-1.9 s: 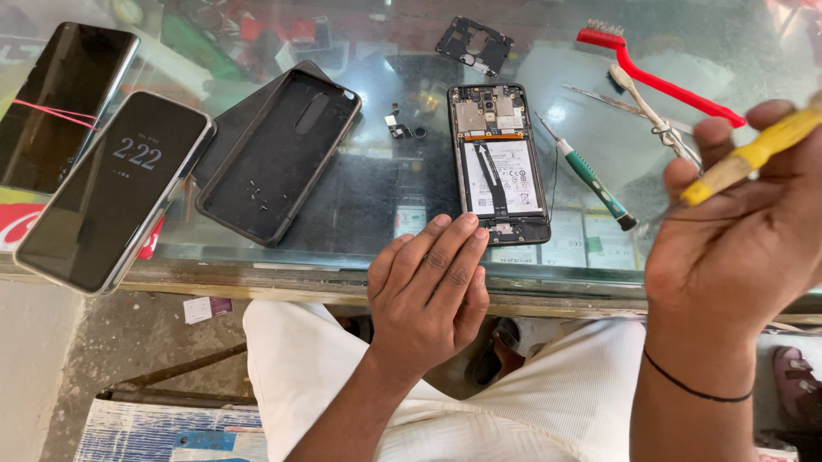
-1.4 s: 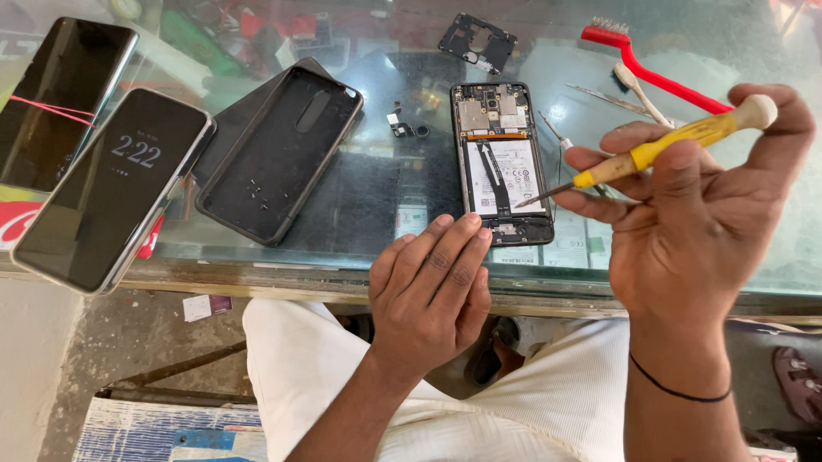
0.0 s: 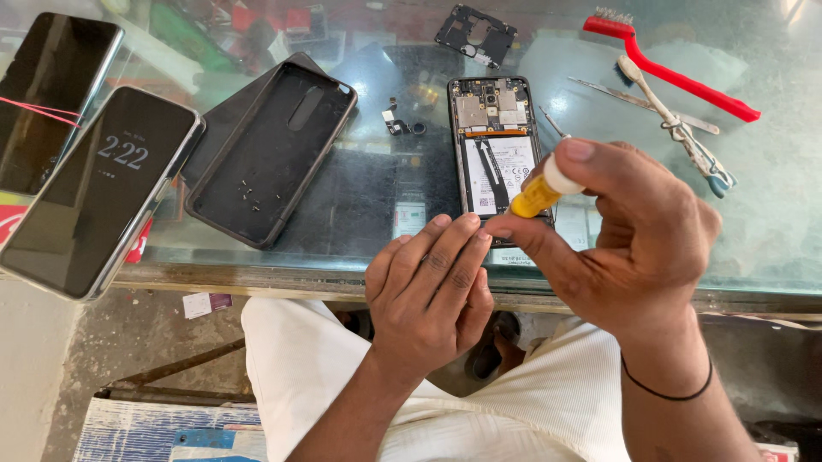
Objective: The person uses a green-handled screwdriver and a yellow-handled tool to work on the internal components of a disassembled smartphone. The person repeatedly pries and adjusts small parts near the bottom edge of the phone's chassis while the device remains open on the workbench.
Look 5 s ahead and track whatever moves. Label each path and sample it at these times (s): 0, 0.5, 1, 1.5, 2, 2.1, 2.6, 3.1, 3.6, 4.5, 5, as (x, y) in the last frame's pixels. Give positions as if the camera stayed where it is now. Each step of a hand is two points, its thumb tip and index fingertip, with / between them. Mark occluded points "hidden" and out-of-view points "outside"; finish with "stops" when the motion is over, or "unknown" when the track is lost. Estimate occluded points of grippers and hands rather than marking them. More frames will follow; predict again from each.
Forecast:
yellow-handled screwdriver: (537, 194) (567, 177) (564, 178) (580, 179) (576, 185) (565, 179) (580, 177) (570, 190) (575, 182) (595, 189) (645, 197)
right hand: (504, 222)/(586, 138) (528, 202)/(628, 122) (515, 219)/(639, 124) (530, 217)/(673, 140) (522, 206)/(657, 135) (517, 218)/(646, 139) (532, 206)/(658, 140) (537, 212)/(638, 151) (531, 208)/(636, 148) (535, 208)/(675, 151) (595, 209)/(744, 159)

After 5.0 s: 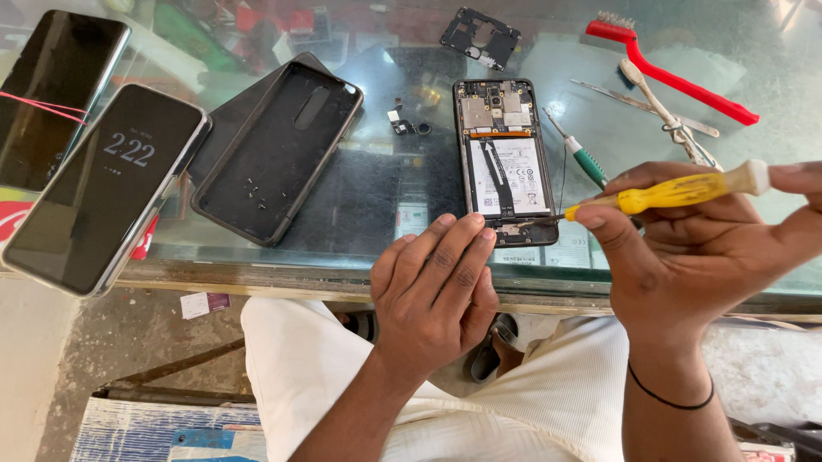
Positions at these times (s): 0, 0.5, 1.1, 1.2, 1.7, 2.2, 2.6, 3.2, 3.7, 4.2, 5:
yellow-handled screwdriver: (646, 199) (625, 198) (591, 201) (579, 188) stops
green-handled screwdriver: (591, 167) (591, 167) (591, 167) (591, 167) (649, 151) (610, 237) (611, 236) (620, 239) (627, 233) (629, 225) (626, 225)
left hand: (483, 267)/(487, 233) (482, 268)/(486, 234) (473, 267)/(479, 232) (471, 267)/(478, 233) (474, 270)/(480, 234) (477, 268)/(482, 235) (476, 267)/(482, 234) (507, 243)/(496, 222) (451, 212)/(443, 206) (385, 170)/(393, 164) (379, 178)/(389, 180)
right hand: (596, 210)/(744, 161) (576, 198)/(696, 158) (578, 239)/(630, 275) (587, 235)/(626, 259) (665, 184)/(683, 177) (668, 237)/(662, 228) (672, 236)/(666, 232) (686, 242)/(677, 238) (700, 237)/(690, 236) (705, 238)/(694, 231) (702, 238)/(693, 230)

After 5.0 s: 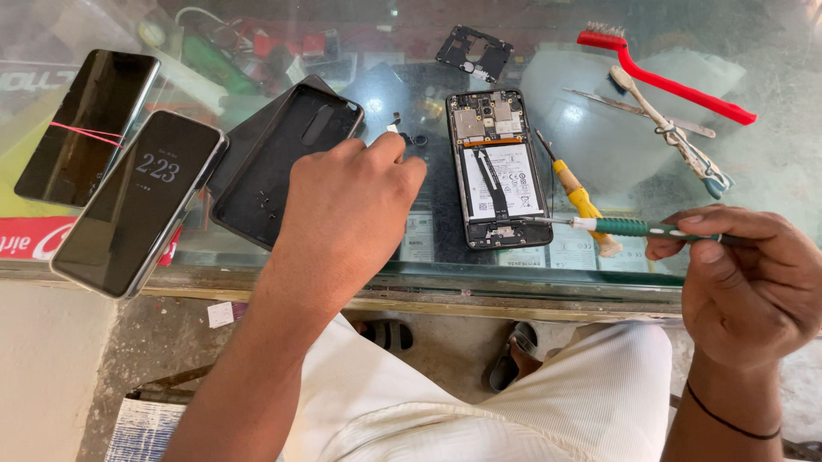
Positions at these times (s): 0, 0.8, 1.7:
green-handled screwdriver: (628, 227) (624, 229) (615, 239)
left hand: (385, 188)/(394, 189) (496, 222)/(496, 202) (503, 231)/(484, 206)
right hand: (709, 238)/(700, 231) (702, 240)/(692, 235) (688, 244)/(683, 242)

